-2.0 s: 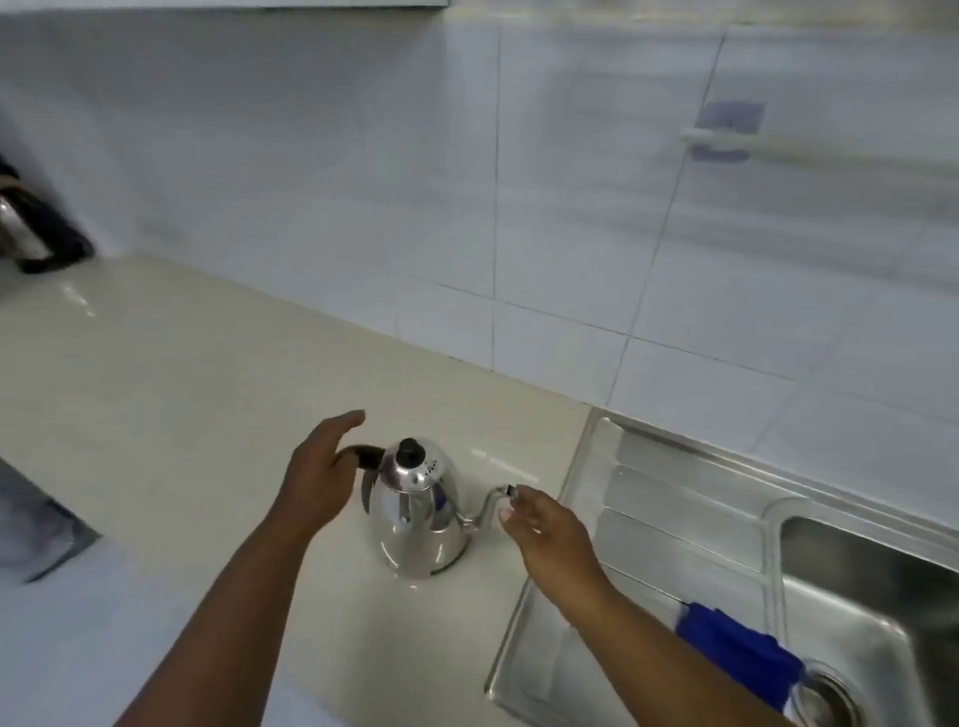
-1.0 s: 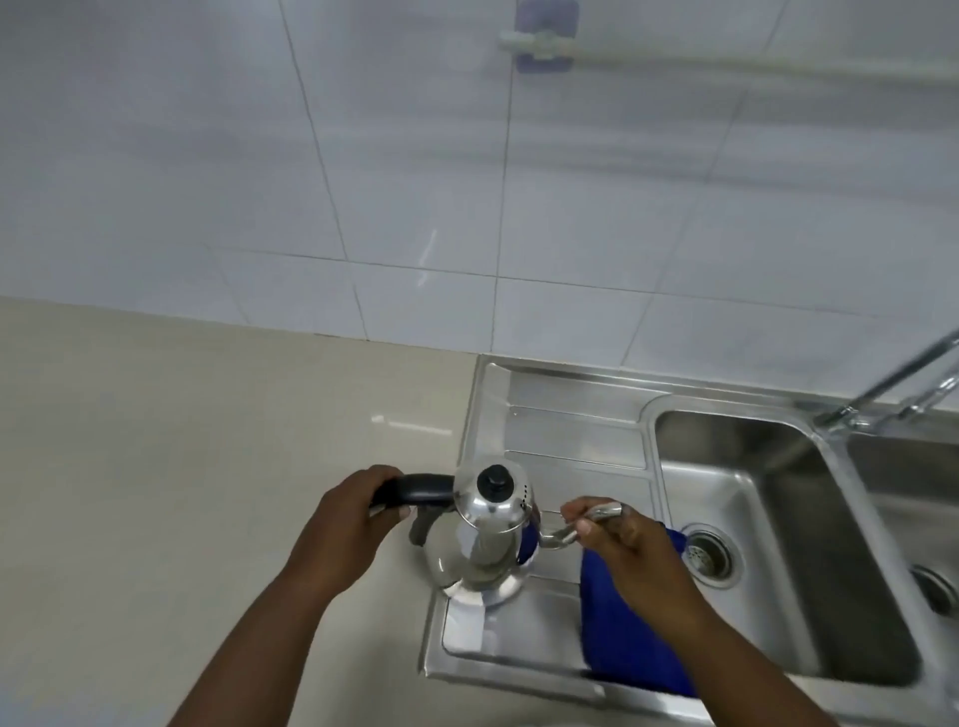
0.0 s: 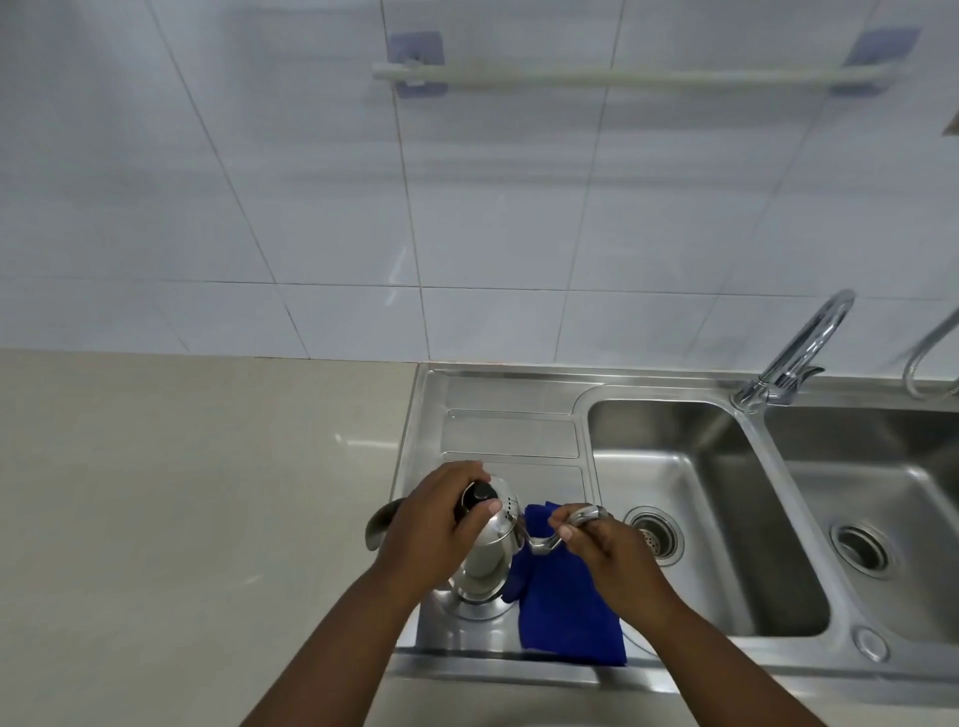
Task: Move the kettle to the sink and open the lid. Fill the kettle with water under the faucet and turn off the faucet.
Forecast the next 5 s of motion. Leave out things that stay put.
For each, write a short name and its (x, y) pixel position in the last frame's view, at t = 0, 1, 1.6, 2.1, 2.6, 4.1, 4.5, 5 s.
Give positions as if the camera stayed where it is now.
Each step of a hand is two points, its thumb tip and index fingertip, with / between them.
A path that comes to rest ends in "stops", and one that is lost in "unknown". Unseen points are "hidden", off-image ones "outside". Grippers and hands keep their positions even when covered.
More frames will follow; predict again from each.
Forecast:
steel gooseneck kettle with black handle: (484, 552) (475, 547) (476, 545) (469, 544) (550, 522) (752, 451) (746, 445) (744, 438)
steel kettle lid with black knob: (482, 499) (354, 496) (325, 561) (312, 552) stops
left hand: (494, 501)/(490, 473) (342, 494)/(344, 467) (317, 565)/(312, 537) (402, 537)/(412, 493) (461, 501)/(472, 464) (683, 440)/(678, 411) (676, 434)/(677, 407) (670, 427)/(676, 403)
right hand: (561, 529)/(548, 527) (563, 530)/(551, 527) (567, 535)/(550, 530) (560, 531)/(547, 527) (640, 504)/(624, 500) (835, 405)/(810, 384) (824, 428)/(816, 409) (808, 421)/(795, 411)

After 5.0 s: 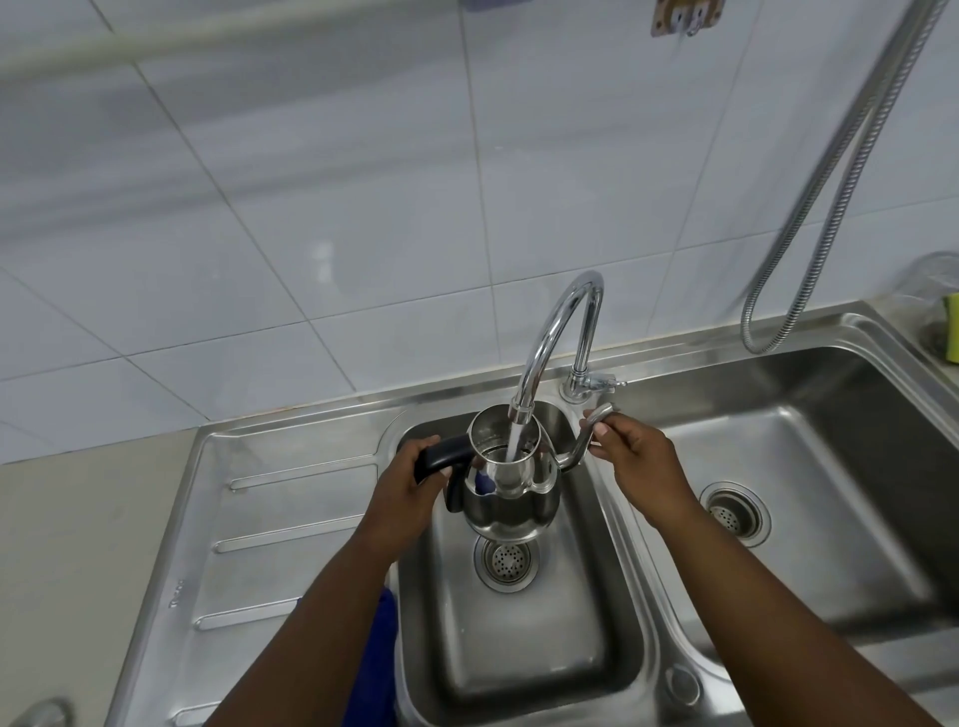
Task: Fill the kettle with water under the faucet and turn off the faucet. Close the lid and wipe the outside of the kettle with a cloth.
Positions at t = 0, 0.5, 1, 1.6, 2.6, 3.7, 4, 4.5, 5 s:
steel gooseneck kettle with black handle: (509, 478) (509, 477) (509, 478) (507, 479) (505, 476) (288, 653) (170, 708) (133, 715) (169, 689)
chrome faucet lever: (605, 384) (605, 384) (605, 384) (605, 384) (613, 366) stops
left hand: (441, 473)/(443, 441) (442, 471)/(444, 438) (442, 472)/(441, 439) (440, 473)/(442, 446) (441, 472)/(439, 443) (201, 638)/(197, 617) (83, 696)/(79, 672) (54, 710)/(43, 691) outside/(23, 671)
right hand: (598, 429)/(581, 421) (598, 429)/(580, 422) (597, 429)/(580, 421) (600, 427)/(588, 414) (612, 412)/(602, 371) (406, 593)/(384, 582) (296, 641)/(264, 632) (254, 671)/(243, 646) (272, 662)/(257, 641)

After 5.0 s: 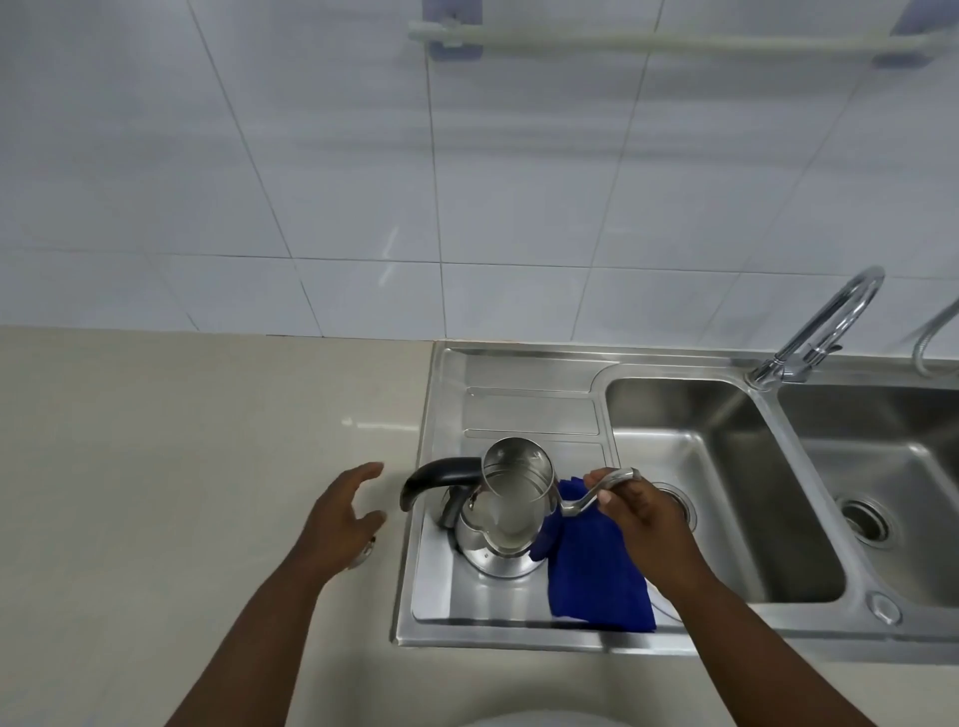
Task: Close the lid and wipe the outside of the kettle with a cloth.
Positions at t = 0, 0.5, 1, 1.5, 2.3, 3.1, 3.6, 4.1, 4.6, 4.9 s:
steel gooseneck kettle with black handle: (506, 504) (505, 503) (505, 515) (507, 518) (510, 519) (528, 508) (523, 507) stops
steel kettle lid with black knob: (361, 552) (346, 524) (510, 463) (522, 470) (517, 472) stops
blue cloth: (596, 567) (596, 567) (596, 567) (596, 567) (596, 567) (596, 543) (545, 480) (530, 504) (534, 534) (529, 484)
left hand: (380, 517)/(380, 470) (349, 539)/(342, 501) (516, 468)/(518, 427) (533, 466)/(530, 434) (538, 469)/(540, 442) (534, 462)/(538, 430) (526, 450)/(536, 432) (514, 442)/(531, 431) (508, 440)/(522, 432) (519, 444)/(527, 434)
right hand: (602, 496)/(587, 480) (601, 495)/(587, 480) (601, 497)/(588, 481) (601, 497)/(590, 482) (578, 449)/(563, 440) (565, 549)/(586, 499) (561, 460)/(552, 431) (560, 472)/(547, 464) (558, 518)/(564, 494) (549, 482)/(549, 454)

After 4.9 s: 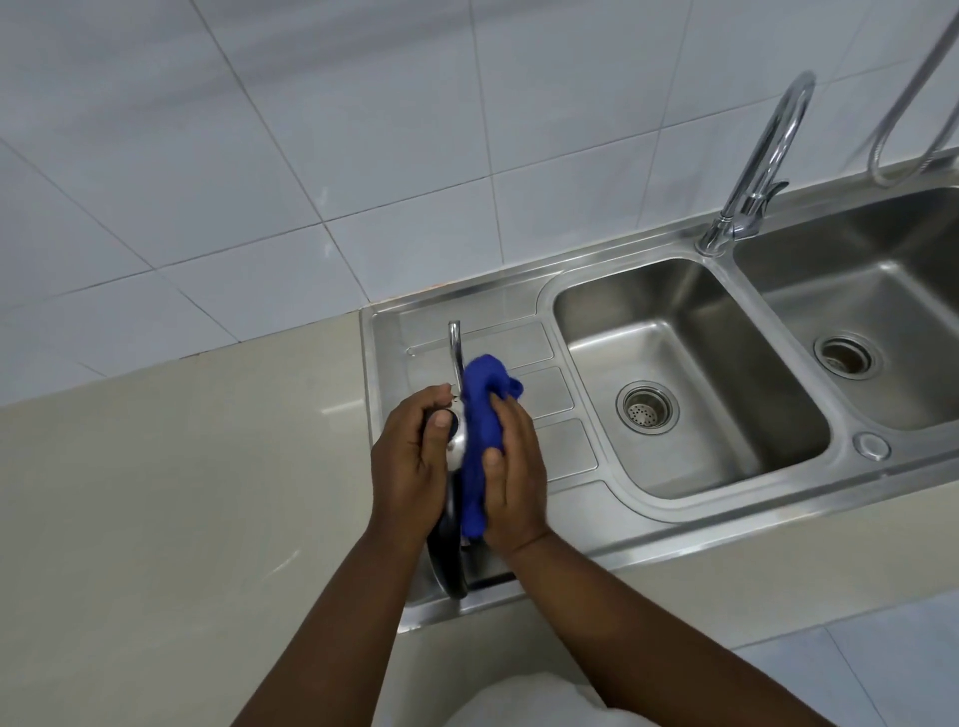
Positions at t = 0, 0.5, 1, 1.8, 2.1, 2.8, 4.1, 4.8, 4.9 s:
steel gooseneck kettle with black handle: (460, 478) (453, 477) (458, 474) (472, 489) (467, 474) (459, 465) (476, 438) (467, 456) (464, 458)
steel kettle lid with black knob: (453, 433) (445, 428) (452, 425) (468, 430) (465, 428) (456, 416) (451, 421) (459, 416) (457, 414)
blue cloth: (482, 438) (469, 428) (460, 421) (493, 434) (491, 478) (472, 469) (484, 396) (500, 427) (500, 422)
left hand: (438, 410)/(451, 393) (468, 425)/(466, 389) (457, 419)/(439, 369) (477, 420)/(456, 351) (470, 413)/(429, 360) (466, 396)/(426, 344) (469, 387)/(419, 338) (472, 392)/(434, 339) (477, 398)/(434, 337)
right hand: (489, 437)/(491, 402) (479, 424)/(476, 388) (483, 425)/(460, 387) (502, 401)/(482, 383) (478, 514)/(518, 444) (474, 487)/(503, 418) (481, 356)/(451, 393) (497, 373)/(469, 384) (496, 361)/(464, 388)

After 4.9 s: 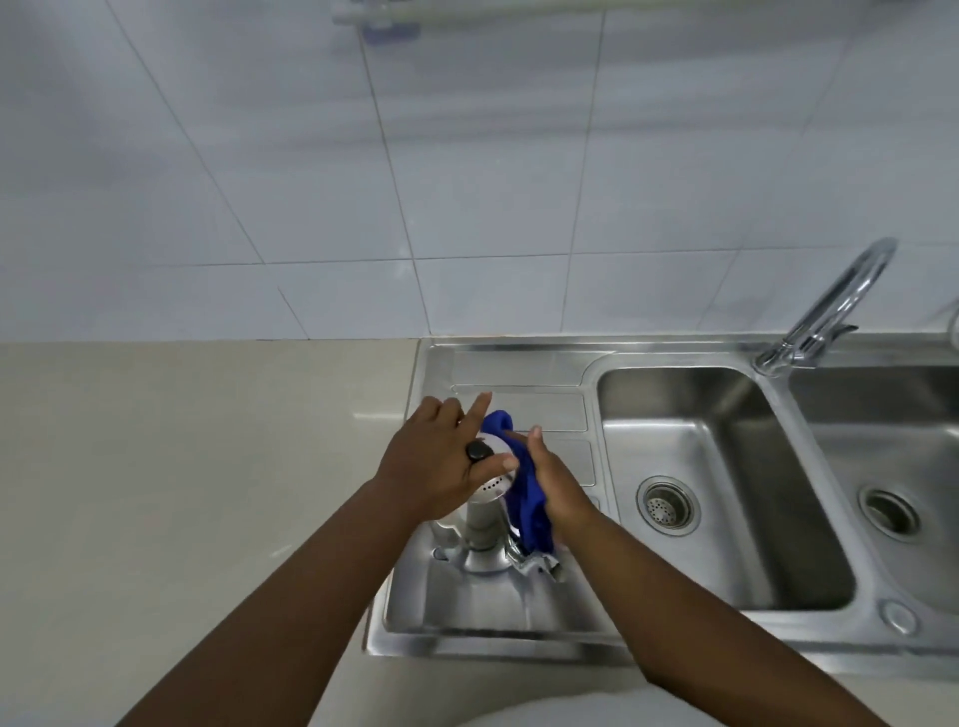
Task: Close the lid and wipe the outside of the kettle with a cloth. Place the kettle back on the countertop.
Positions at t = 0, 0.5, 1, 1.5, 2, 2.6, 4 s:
steel gooseneck kettle with black handle: (482, 507) (463, 530) (469, 528) (474, 523) (486, 525) (479, 511) (278, 493)
steel kettle lid with black knob: (485, 463) (478, 463) (485, 472) (491, 471) (489, 471) (485, 470) (271, 450)
blue cloth: (523, 483) (491, 502) (495, 487) (526, 543) (589, 555) (577, 554) (577, 554)
left hand: (509, 456)/(484, 388) (499, 457)/(484, 389) (497, 457)/(505, 401) (500, 460)/(500, 401) (499, 458)/(497, 403) (396, 489)/(401, 447) (194, 489)/(203, 462)
right hand: (534, 424)/(497, 440) (512, 439)/(497, 426) (515, 439)/(479, 433) (526, 601)/(523, 543) (544, 583)/(561, 531) (570, 511)/(563, 486) (359, 474)/(343, 467)

